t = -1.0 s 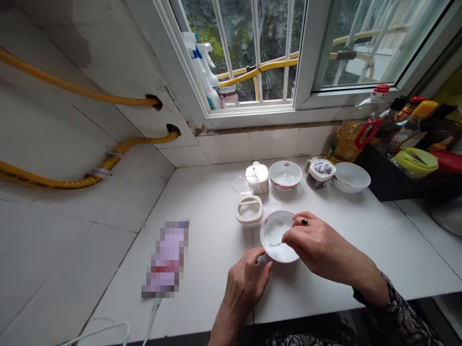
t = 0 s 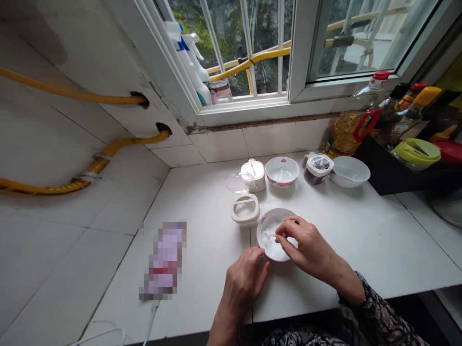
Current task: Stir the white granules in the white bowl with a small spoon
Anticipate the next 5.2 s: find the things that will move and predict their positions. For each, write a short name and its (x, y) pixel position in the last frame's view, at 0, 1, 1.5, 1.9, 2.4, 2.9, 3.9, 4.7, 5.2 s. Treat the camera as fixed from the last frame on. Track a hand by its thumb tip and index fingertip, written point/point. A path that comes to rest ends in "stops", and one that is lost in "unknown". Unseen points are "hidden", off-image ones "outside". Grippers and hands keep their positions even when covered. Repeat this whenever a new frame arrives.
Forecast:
small white plastic spoon: (274, 236) (276, 227) (283, 226) (279, 231) (283, 230) (260, 200) (284, 214) (276, 229) (283, 223)
left hand: (264, 261)/(267, 251) (263, 261)/(266, 252) (265, 261)/(267, 252) (264, 261)/(267, 251) (265, 260)/(267, 251) (263, 261)/(267, 250) (274, 262)/(271, 259) (269, 260)/(271, 259) (270, 261)/(271, 261)
right hand: (279, 236)/(277, 244) (286, 223)/(280, 230) (290, 219)/(287, 226) (286, 224)/(282, 230) (289, 219)/(287, 225) (277, 201)/(273, 200) (293, 210)/(285, 214) (285, 221)/(279, 228) (290, 214)/(286, 218)

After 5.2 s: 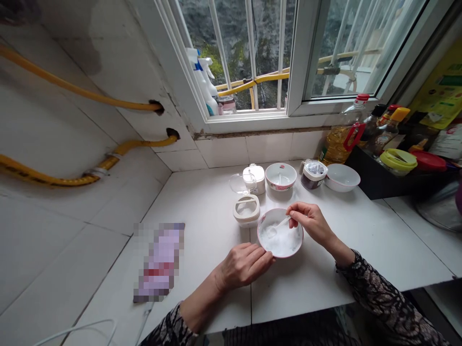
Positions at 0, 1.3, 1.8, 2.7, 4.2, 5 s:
small white plastic spoon: (283, 221) (274, 214) (274, 223) (278, 221) (278, 213) (278, 217)
right hand: (290, 212)/(286, 217) (286, 204)/(282, 208) (281, 211)/(279, 219) (285, 208)/(285, 211) (292, 203)/(287, 206) (290, 205)/(287, 208)

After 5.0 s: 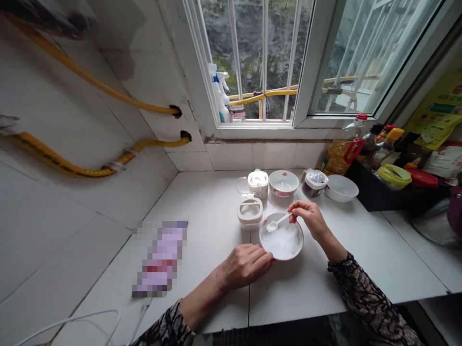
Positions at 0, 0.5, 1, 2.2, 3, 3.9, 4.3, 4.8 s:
small white plastic spoon: (279, 221) (266, 202) (281, 219) (276, 212) (278, 216) (280, 223) (264, 205) (283, 219)
right hand: (292, 210)/(289, 212) (283, 203)/(280, 203) (294, 210)/(289, 214) (289, 206)/(286, 206) (292, 209)/(287, 212) (292, 212)/(289, 213) (279, 208)/(275, 208) (293, 211)/(289, 215)

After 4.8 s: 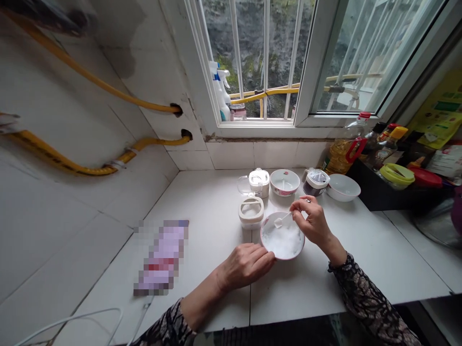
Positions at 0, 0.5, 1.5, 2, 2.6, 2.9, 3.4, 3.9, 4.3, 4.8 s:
small white plastic spoon: (284, 218) (279, 223) (283, 220) (285, 220) (260, 211) (279, 216) (277, 227) (279, 217) (262, 209) (285, 220)
right hand: (295, 210)/(290, 214) (292, 213)/(287, 216) (295, 209)/(292, 212) (297, 209)/(294, 211) (276, 211)/(269, 214) (292, 208)/(287, 210) (286, 219)/(282, 223) (292, 208)/(289, 209) (277, 210)/(270, 212) (292, 213)/(288, 218)

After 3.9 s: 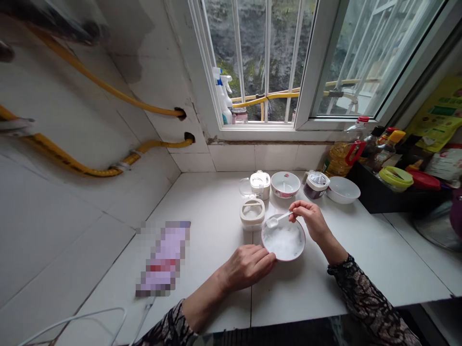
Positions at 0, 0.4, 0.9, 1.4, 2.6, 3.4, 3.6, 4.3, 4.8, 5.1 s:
small white plastic spoon: (279, 218) (263, 210) (286, 221) (279, 227) (278, 212) (278, 229) (282, 224) (284, 224) (285, 224) (280, 216)
right hand: (293, 210)/(289, 211) (278, 212)/(271, 214) (293, 215)/(289, 220) (292, 216)/(287, 219) (293, 209)/(288, 212) (289, 220)/(284, 224) (294, 214)/(291, 216) (295, 213)/(291, 216) (296, 213)/(291, 216) (293, 209)/(289, 210)

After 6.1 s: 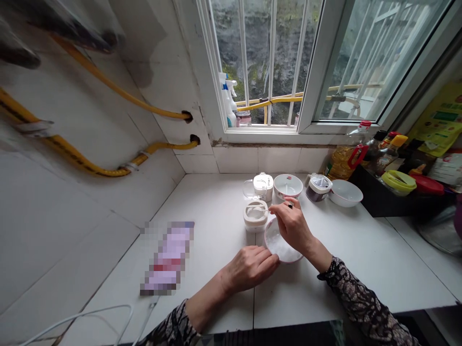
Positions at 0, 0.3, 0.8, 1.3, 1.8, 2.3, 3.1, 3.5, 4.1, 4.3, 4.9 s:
small white plastic spoon: (263, 210) (271, 210) (286, 235) (283, 234) (280, 214) (270, 208) (284, 229) (285, 225) (264, 214) (270, 210) (278, 234)
right hand: (278, 211)/(267, 212) (287, 208)/(281, 209) (293, 223)/(289, 229) (291, 223)/(287, 229) (291, 208)/(289, 208) (286, 210)/(280, 211) (296, 218)/(292, 220) (297, 215)/(294, 217) (278, 216)/(271, 219) (288, 211)/(282, 212) (287, 225)/(280, 231)

